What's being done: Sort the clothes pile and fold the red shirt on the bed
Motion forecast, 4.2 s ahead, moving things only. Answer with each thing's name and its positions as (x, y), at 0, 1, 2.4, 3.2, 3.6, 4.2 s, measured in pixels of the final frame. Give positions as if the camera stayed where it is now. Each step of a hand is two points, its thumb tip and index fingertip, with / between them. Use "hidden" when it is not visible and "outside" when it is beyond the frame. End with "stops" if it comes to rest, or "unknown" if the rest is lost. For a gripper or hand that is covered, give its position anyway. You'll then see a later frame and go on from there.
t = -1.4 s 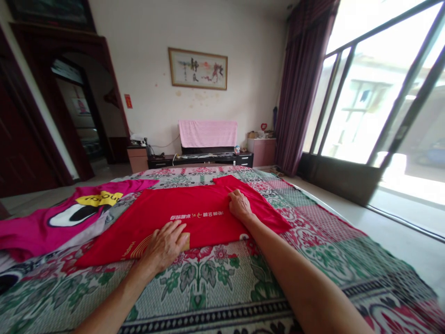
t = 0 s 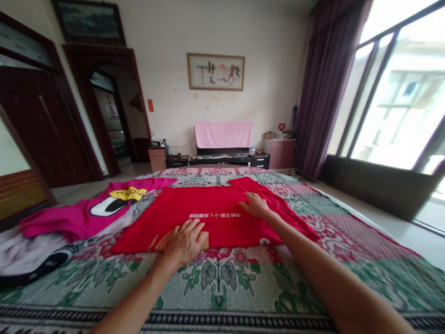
red T-shirt with gold print: (216, 218) (219, 216) (216, 210) (218, 234) (222, 241) (223, 245)
left hand: (204, 234)/(204, 224) (183, 235)/(183, 227) (130, 236)/(138, 232) (99, 271)/(98, 273) (116, 270)/(104, 282) (153, 271)/(156, 273)
right hand: (242, 203)/(244, 194) (266, 234)/(263, 227) (297, 226)/(288, 226) (327, 252)/(326, 258) (320, 260)/(327, 266) (288, 271)/(291, 272)

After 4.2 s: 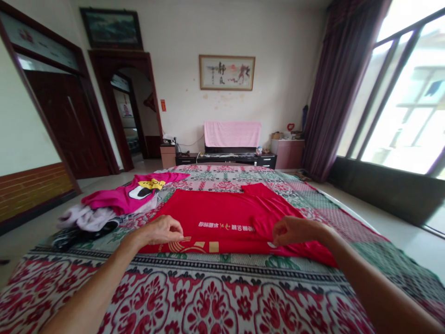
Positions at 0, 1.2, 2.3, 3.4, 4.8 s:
red T-shirt with gold print: (229, 224) (231, 230) (226, 233) (226, 238) (224, 237)
left hand: (179, 236)/(180, 239) (186, 236)/(188, 236) (179, 190)/(171, 185) (181, 193)/(180, 190) (166, 212)/(169, 210)
right hand: (277, 242)/(280, 245) (282, 231)/(280, 235) (264, 184)/(265, 186) unknown

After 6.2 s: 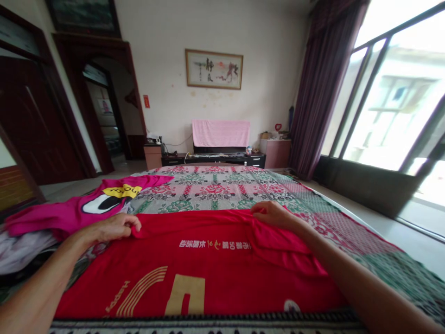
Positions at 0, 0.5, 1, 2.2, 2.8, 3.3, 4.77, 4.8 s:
left hand: (130, 234)/(137, 234) (123, 229)/(132, 227) (133, 231)/(127, 234) (169, 226)/(170, 218) (175, 230)/(180, 217) (179, 230)/(184, 229) (115, 235)/(112, 241) (115, 236)/(111, 244)
right hand: (258, 215)/(253, 216) (250, 222)/(246, 223) (251, 217)/(248, 221) (231, 230)/(223, 227) (229, 234)/(218, 226) (229, 237)/(218, 225) (270, 211)/(270, 208) (269, 210)/(269, 206)

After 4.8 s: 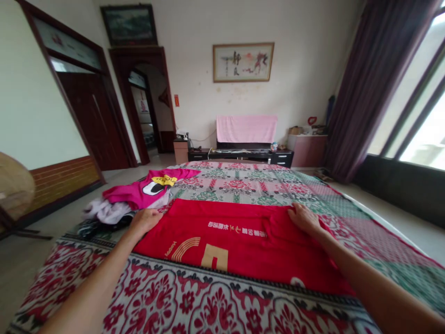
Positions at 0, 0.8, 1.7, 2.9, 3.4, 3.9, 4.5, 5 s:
red T-shirt with gold print: (239, 239) (238, 239) (236, 239) (264, 240) stops
left hand: (163, 212)/(160, 217) (159, 227)/(154, 230) (159, 227)/(156, 229) (216, 233)/(218, 228) (199, 215)/(201, 218) (197, 218)/(199, 221) (199, 231)/(199, 224) (200, 233)/(200, 225)
right hand: (288, 208)/(289, 205) (172, 215)/(172, 213) (180, 204)/(175, 199) (224, 202)/(220, 197) (224, 204)/(230, 198) (228, 201)/(229, 193) (230, 210)/(226, 198) (223, 215)/(219, 215)

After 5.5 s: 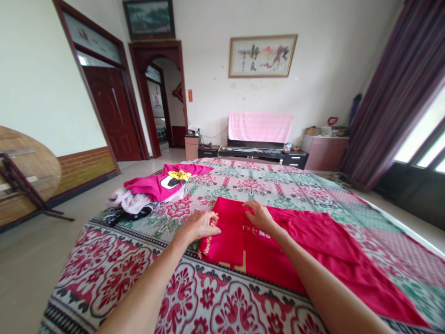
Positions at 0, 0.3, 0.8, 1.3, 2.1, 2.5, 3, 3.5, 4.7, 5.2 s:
red T-shirt with gold print: (289, 245) (289, 246) (287, 247) (287, 245) (288, 246) (288, 246) (289, 247) (288, 247) (277, 243) (276, 243)
left hand: (219, 231)/(218, 222) (220, 232)/(221, 228) (236, 266)/(236, 259) (238, 259)/(239, 254) (223, 223)/(223, 222) (225, 242)/(225, 226) (223, 242)/(224, 225) (222, 241)/(224, 225) (202, 232)/(196, 235) (247, 229)/(246, 227)
right hand: (248, 211)/(242, 208) (246, 205)/(246, 209) (244, 207)/(241, 206) (245, 198)/(242, 198) (250, 206)/(246, 203) (245, 228)/(241, 218) (245, 228)/(243, 215) (245, 229)/(243, 215) (216, 194)/(215, 200) (244, 184)/(245, 191)

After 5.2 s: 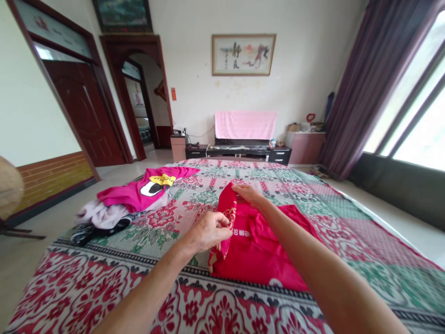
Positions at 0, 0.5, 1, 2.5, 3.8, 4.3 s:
red T-shirt with gold print: (261, 244) (271, 246) (271, 247) (267, 245) (249, 230) (249, 229)
left hand: (230, 235)/(229, 232) (261, 254)/(262, 253) (244, 233)/(245, 230) (231, 254)/(221, 254) (193, 217)/(196, 215) (189, 220)/(197, 218)
right hand: (228, 186)/(230, 193) (251, 207)/(252, 207) (257, 209)/(257, 202) (250, 211)/(248, 208) (222, 229)/(219, 229) (223, 236)/(213, 232)

